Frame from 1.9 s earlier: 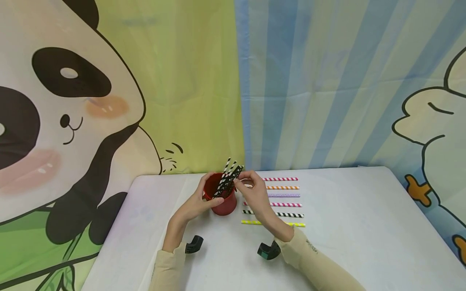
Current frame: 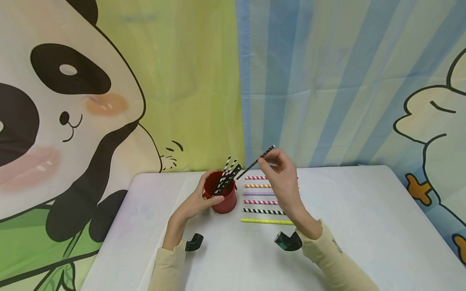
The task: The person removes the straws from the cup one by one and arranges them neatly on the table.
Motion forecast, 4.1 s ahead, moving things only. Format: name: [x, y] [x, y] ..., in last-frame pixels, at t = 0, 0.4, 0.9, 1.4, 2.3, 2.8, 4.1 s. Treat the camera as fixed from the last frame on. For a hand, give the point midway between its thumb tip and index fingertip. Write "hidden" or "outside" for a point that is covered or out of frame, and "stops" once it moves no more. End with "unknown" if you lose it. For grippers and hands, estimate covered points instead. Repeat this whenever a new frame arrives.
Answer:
black straw with fine white pattern: [256, 162] [266, 162] [276, 167] [284, 170] [304, 177] [316, 178] [327, 177]
right hand: [259, 160] [267, 158] [271, 165] [278, 171] [294, 178] [305, 177] [315, 177]

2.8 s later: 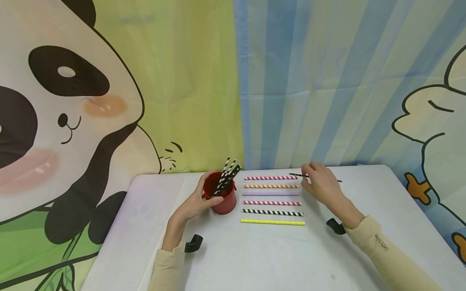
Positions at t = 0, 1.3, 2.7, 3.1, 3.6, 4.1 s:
black straw with fine white pattern: [315, 178] [327, 177] stops
right hand: [304, 177] [314, 177] stops

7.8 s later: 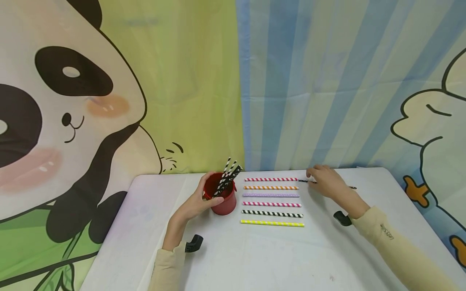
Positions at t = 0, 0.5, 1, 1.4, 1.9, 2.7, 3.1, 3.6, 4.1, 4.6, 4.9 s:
black straw with small white dots: hidden hidden hidden hidden [228, 183] [229, 181] [236, 174] [251, 163] [280, 152] [305, 168] [316, 180]
right hand: [308, 182] [285, 182] [261, 181] [245, 180] [233, 180] [234, 176] [241, 169] [258, 158] [286, 147] [293, 169] [302, 180]

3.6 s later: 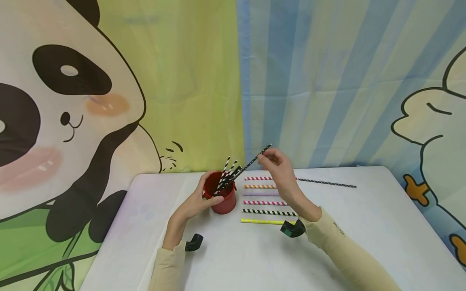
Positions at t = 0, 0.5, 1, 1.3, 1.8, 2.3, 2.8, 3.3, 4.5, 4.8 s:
black straw with small white dots: [251, 162] [280, 152] [305, 167] [316, 179] [326, 187] stops
right hand: [258, 157] [286, 146] [293, 168] [302, 179] [312, 187] [315, 187] [315, 187] [309, 188] [269, 181] [256, 181]

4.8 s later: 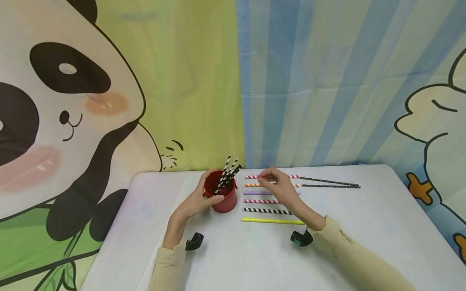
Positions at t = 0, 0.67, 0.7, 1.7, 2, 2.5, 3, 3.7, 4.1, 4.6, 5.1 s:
black straw with large white spots: hidden hidden hidden [229, 180] [230, 179] [236, 172] [255, 158] [289, 165] [301, 173] [311, 179] [326, 187]
right hand: [257, 180] [236, 179] [236, 179] [231, 178] [231, 178] [239, 168] [260, 155] [290, 159] [297, 169] [300, 179] [312, 188]

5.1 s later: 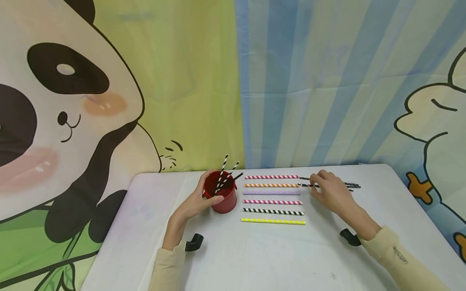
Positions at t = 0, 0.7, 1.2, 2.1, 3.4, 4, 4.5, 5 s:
black straw with large white spots: [325, 188] [333, 193] stops
right hand: [311, 188] [319, 194] [319, 193] [318, 192] [281, 182] [254, 183] [235, 183] [231, 182]

